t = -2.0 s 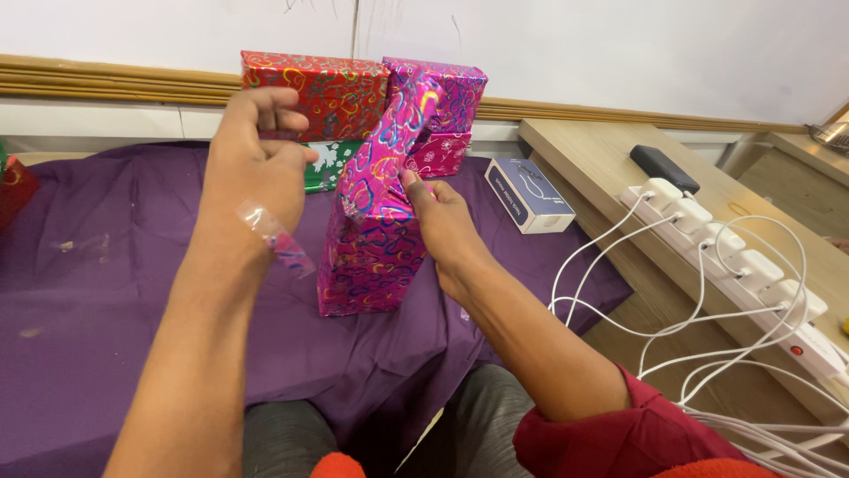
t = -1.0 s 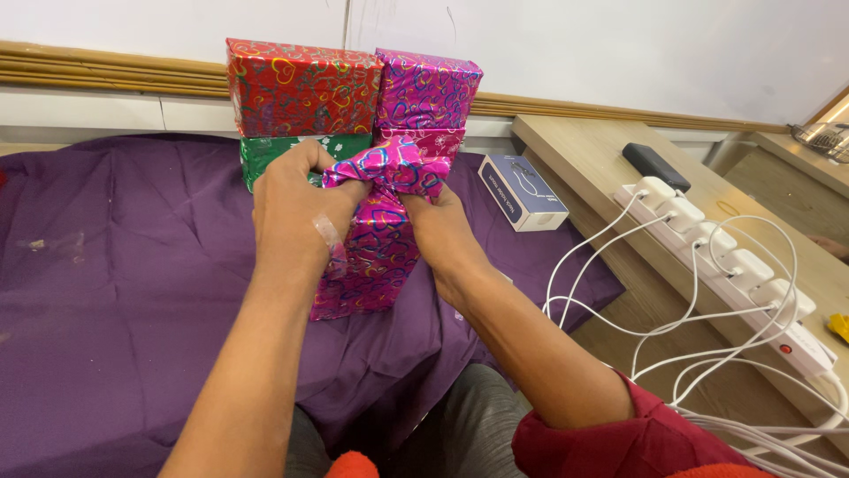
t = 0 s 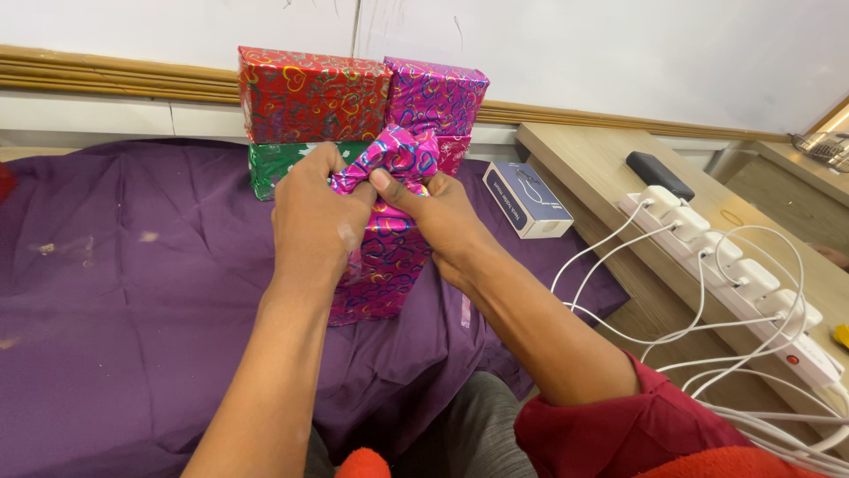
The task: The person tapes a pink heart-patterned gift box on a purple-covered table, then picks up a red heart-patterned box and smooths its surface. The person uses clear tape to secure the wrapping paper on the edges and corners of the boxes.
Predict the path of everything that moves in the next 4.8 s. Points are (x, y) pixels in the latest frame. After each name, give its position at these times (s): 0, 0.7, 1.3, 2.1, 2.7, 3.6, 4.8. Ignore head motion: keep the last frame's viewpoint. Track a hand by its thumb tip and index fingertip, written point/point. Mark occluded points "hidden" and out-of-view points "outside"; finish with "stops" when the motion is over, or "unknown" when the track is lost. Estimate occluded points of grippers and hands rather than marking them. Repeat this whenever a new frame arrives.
pink heart-patterned gift box: (381, 254) (381, 245) (395, 250) (411, 240) (400, 246) (389, 249) (386, 255)
clear tape strip with pink and blue marks: (350, 250) (307, 290) (339, 286) (385, 279) (367, 245) (366, 228) hidden
left hand: (371, 187)/(336, 195) (351, 187)/(367, 184) (380, 191)/(371, 188) (376, 181)/(378, 165) (359, 163)/(368, 151) (370, 183)/(373, 173) (391, 187)/(373, 167)
right hand: (377, 178)/(377, 176) (393, 171)/(386, 174) (398, 179)/(396, 174) (450, 166)/(405, 162) (416, 183)/(407, 172) (413, 200)/(398, 173) (406, 195)/(394, 182)

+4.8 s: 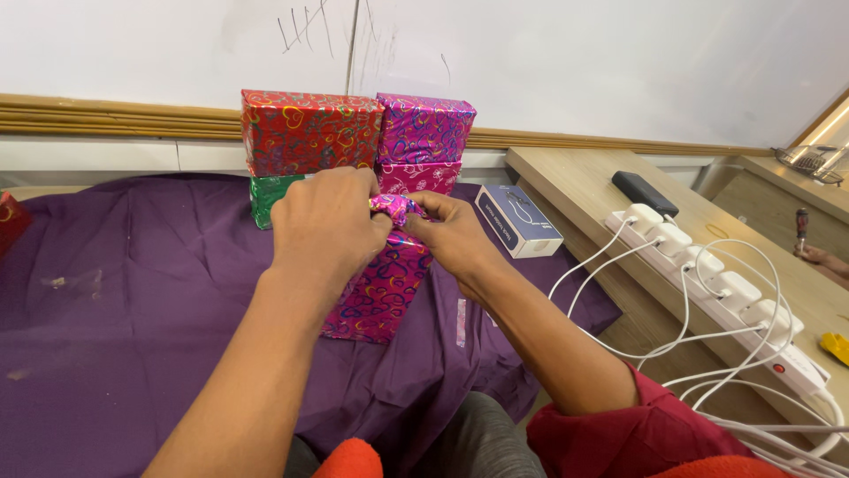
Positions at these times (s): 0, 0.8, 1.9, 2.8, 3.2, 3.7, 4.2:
pink heart-patterned gift box: (382, 279) (401, 282) (396, 290) (395, 292) (393, 287) (396, 287) (391, 259)
left hand: (384, 215)/(368, 197) (392, 226)/(385, 202) (376, 243)/(385, 222) (377, 249)/(385, 226) (366, 247)/(385, 219) (379, 243)/(388, 217) (361, 214)/(365, 220)
right hand: (400, 221)/(388, 209) (415, 226)/(416, 208) (407, 243)/(404, 223) (397, 262)/(396, 225) (407, 253)/(395, 225) (405, 246)/(395, 222) (349, 328)/(344, 320)

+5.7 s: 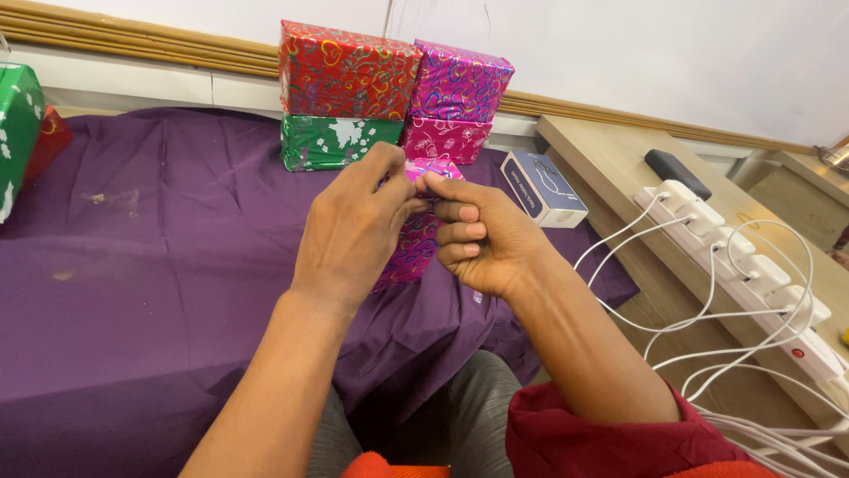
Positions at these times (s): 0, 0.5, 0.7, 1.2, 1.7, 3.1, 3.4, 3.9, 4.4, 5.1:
pink heart-patterned gift box: (414, 235) (424, 233) (423, 233) (427, 233) (431, 230) (427, 228) (427, 229) (427, 242) (423, 237) (417, 237)
clear tape strip with pink and blue marks: (422, 187) (430, 187) (427, 189) (431, 190) (437, 197) (437, 197) (433, 206) (444, 168) stops
left hand: (418, 205)/(409, 185) (424, 202)/(422, 184) (420, 197)/(420, 173) (409, 190)/(407, 163) (420, 201)/(431, 186) (408, 202)/(421, 173) (406, 203)/(424, 171) (430, 180)/(423, 164) (429, 182)/(420, 167) (443, 186)/(428, 171)
right hand: (441, 175)/(435, 183) (446, 177)/(446, 188) (445, 181)/(440, 189) (448, 180)/(442, 189) (477, 169)/(444, 196) (451, 187)/(444, 203) (441, 198)/(440, 218) (464, 145)/(459, 160) (465, 143)/(464, 156) (467, 142)/(466, 157)

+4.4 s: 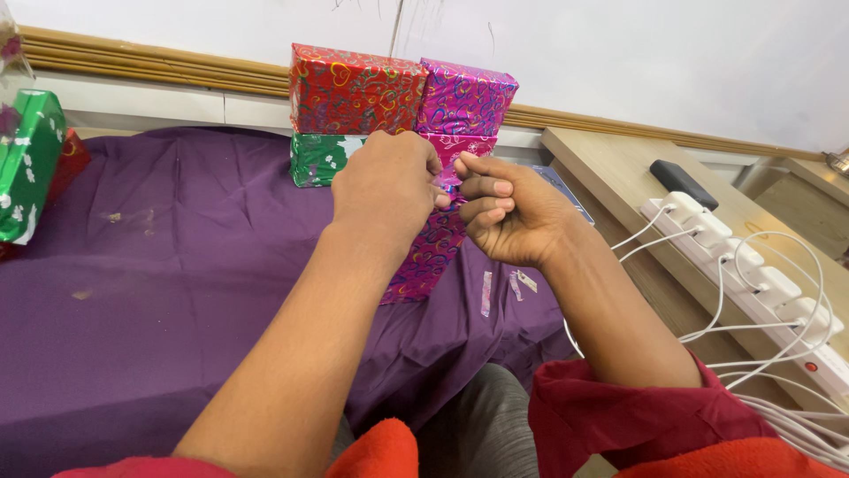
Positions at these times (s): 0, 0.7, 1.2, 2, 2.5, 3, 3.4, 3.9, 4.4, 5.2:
pink heart-patterned gift box: (430, 246) (424, 246) (426, 243) (409, 245) (410, 244) (428, 244) (433, 246) (430, 239) (433, 234) (439, 228)
clear tape strip with pink and blue marks: (450, 174) (449, 173) (435, 173) (427, 163) (427, 153) (444, 194) (442, 218) (439, 212) (433, 207) hidden
left hand: (435, 192)/(426, 178) (449, 196)/(434, 182) (420, 187)/(425, 170) (453, 197)/(415, 169) (409, 168)/(410, 151) (430, 191)/(419, 152) (421, 219)/(422, 199) (416, 210)/(423, 199) (413, 220)/(415, 196) (436, 203)/(410, 191)
right hand: (470, 154)/(469, 167) (471, 153)/(470, 168) (532, 118)/(440, 143) (430, 196)/(433, 173) (426, 181)/(436, 171) (446, 187)/(439, 176) (450, 226)/(440, 198) (465, 201)/(448, 239) (449, 210)/(446, 217) (437, 215)/(453, 239)

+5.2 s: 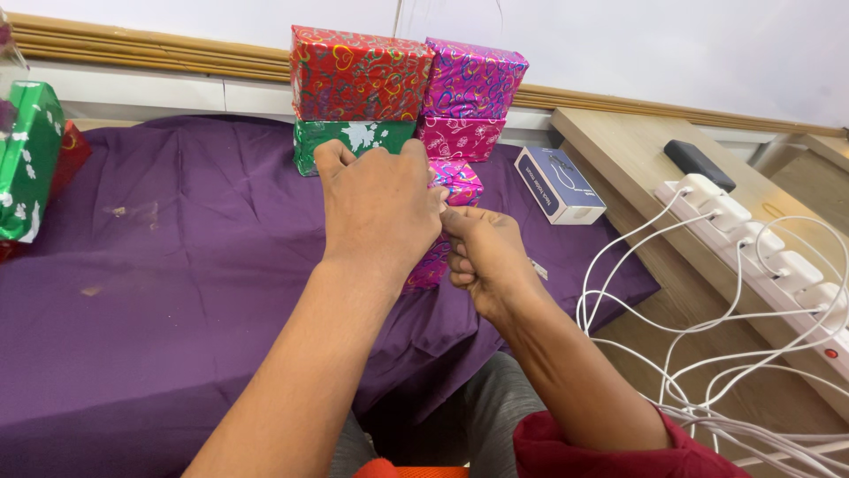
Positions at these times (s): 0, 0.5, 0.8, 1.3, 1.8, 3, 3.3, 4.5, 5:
pink heart-patterned gift box: (443, 219) (444, 212) (448, 204) (440, 220) (426, 228) (440, 220) (439, 224) (446, 216) (444, 214)
left hand: (440, 193)/(413, 180) (441, 191)/(424, 178) (441, 194)/(418, 178) (436, 212)/(416, 161) (437, 218)/(410, 153) (443, 222)/(426, 165) (436, 224)/(420, 168) stops
right hand: (442, 204)/(458, 230) (437, 212)/(444, 244) (441, 213)/(445, 255) (483, 195)/(479, 219) (450, 238)/(432, 191) (445, 267)/(442, 176) (447, 264)/(435, 178) (449, 265)/(442, 184) (438, 267)/(442, 186)

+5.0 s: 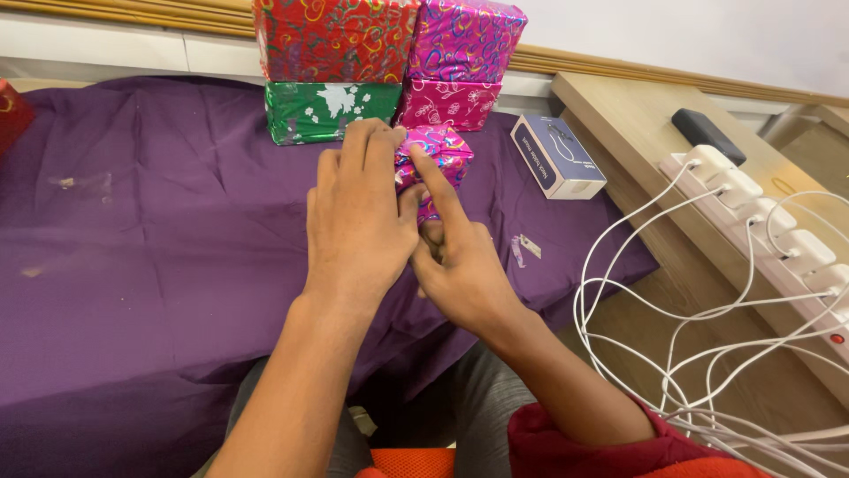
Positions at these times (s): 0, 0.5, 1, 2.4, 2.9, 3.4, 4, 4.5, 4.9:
pink heart-patterned gift box: (424, 186) (397, 166) (402, 162) (438, 119) (331, 192) (310, 202) stops
clear tape strip with pink tint: (481, 269) (481, 269) (481, 269) (481, 269) (481, 269) (481, 269) (481, 262) (482, 227) (482, 175)
left hand: (417, 191)/(399, 131) (419, 155)/(333, 53) (372, 95)/(314, 46) (371, 173)/(339, 155) (312, 234)/(274, 237) (468, 269)/(461, 238) (467, 298)/(462, 277) (453, 308)/(449, 282) (401, 270)/(397, 257)
right hand: (419, 248)/(424, 152) (470, 210)/(510, 151) (447, 229)/(453, 169) (489, 159)/(469, 138) (467, 244)/(450, 240) (539, 237)/(537, 227) (480, 242)/(481, 232) (523, 213)/(522, 214) (526, 188)/(512, 158)

